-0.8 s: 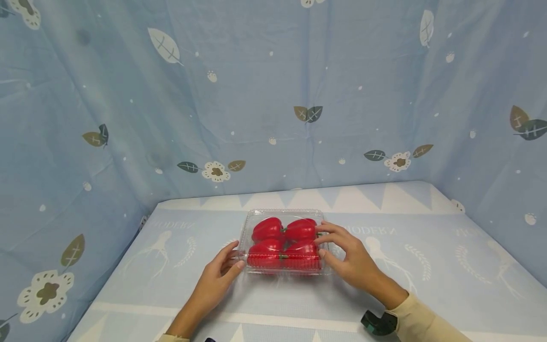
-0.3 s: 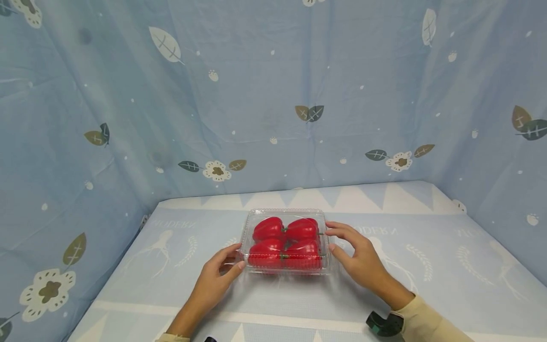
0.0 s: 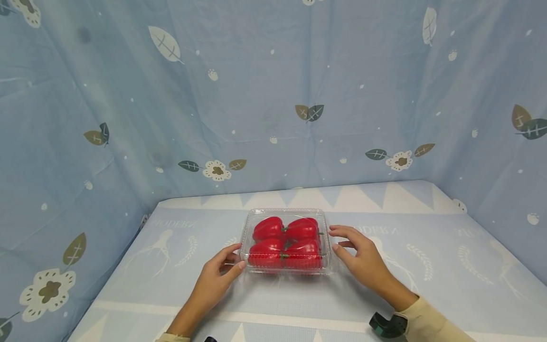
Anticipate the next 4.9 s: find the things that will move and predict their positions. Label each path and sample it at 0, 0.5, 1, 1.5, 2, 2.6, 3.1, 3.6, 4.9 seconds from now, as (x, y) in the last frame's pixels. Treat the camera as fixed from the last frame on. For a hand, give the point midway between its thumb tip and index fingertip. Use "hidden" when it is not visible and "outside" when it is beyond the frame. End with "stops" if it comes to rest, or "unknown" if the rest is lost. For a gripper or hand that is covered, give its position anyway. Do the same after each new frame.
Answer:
right hand: (329, 240) (329, 247) stops

